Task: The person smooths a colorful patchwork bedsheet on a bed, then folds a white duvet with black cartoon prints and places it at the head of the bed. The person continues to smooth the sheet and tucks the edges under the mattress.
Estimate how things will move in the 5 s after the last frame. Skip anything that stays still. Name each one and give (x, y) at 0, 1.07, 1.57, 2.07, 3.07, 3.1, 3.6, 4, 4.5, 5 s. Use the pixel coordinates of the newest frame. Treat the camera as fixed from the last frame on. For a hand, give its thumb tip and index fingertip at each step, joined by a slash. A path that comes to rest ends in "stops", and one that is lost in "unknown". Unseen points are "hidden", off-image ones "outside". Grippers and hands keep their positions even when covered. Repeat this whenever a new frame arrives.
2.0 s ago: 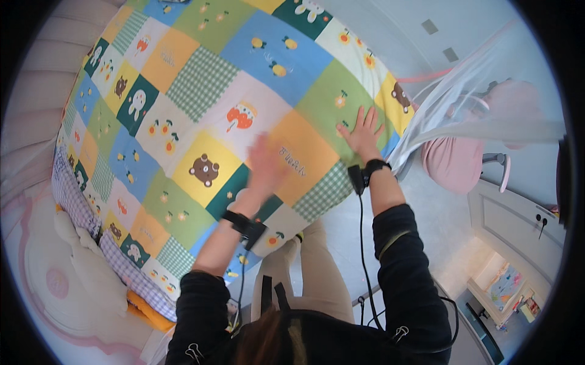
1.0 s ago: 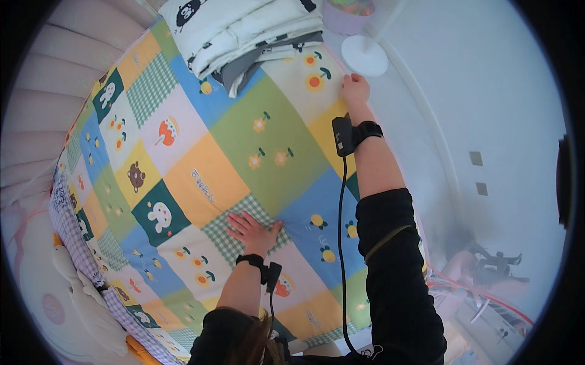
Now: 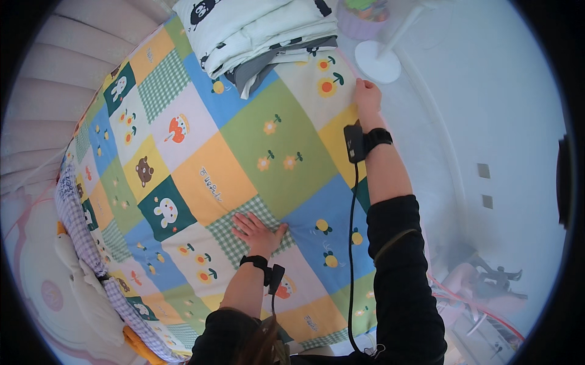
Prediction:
colorful patchwork bedsheet: (224, 187) (232, 223) (232, 288) (238, 297) (240, 294) (239, 291) (236, 306) (228, 297) (207, 301) (180, 317)
left hand: (285, 225)/(246, 214) (288, 222)/(246, 210) (307, 317)/(292, 298) (292, 351)/(291, 343) (275, 345)/(273, 335) (275, 345)/(272, 335) (246, 350)/(243, 347) (224, 334)/(226, 332) (230, 336)/(235, 336) (215, 330)/(217, 331)
right hand: (357, 78)/(361, 80) (345, 203)/(345, 203) (342, 328)/(342, 326) (356, 341)/(375, 337) (329, 325)/(330, 321) (325, 323)/(325, 321) (334, 324)/(337, 324) (315, 321)/(315, 320) (318, 329)/(326, 324) (215, 359)/(207, 356)

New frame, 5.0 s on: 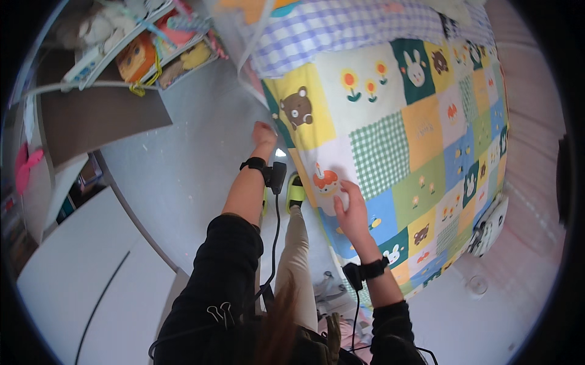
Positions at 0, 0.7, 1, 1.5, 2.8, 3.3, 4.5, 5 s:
colorful patchwork bedsheet: (411, 155) (404, 149) (403, 149) (404, 143) (406, 215) (391, 226) (373, 232) (378, 231)
left hand: (268, 125)/(265, 127) (334, 183)/(329, 181) (335, 184)/(323, 182) (331, 179)/(335, 177) (326, 234)/(333, 232) (331, 231)/(337, 227) (337, 231)/(347, 229) (324, 234)/(322, 235)
right hand: (337, 200)/(342, 183) (311, 147)/(303, 136) (319, 154)/(308, 138) (316, 161)/(312, 146) (345, 262)/(340, 257) (350, 269)/(346, 258) (356, 268)/(356, 254) (342, 279)/(338, 273)

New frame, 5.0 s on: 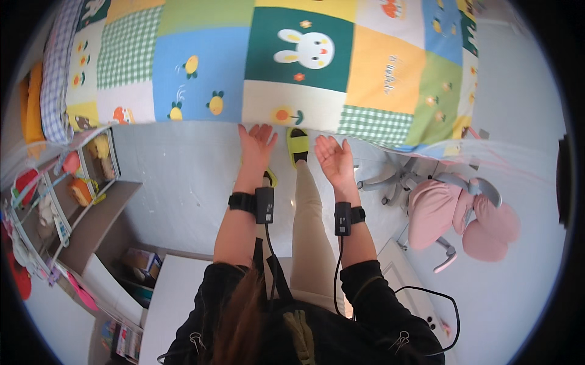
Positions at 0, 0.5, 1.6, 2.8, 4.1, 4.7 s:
colorful patchwork bedsheet: (288, 50) (309, 57) (326, 59) (310, 55) (323, 4) outside
left hand: (241, 124)/(260, 123) (330, 123)/(341, 117) (331, 114)/(347, 103) (320, 129)/(341, 126) (345, 125)/(311, 83) (333, 138)/(314, 98)
right hand: (346, 141)/(329, 138) (385, 138)/(375, 129) (390, 144)/(370, 129) (393, 141)/(375, 126) (374, 104)/(394, 82) (344, 126)/(360, 95)

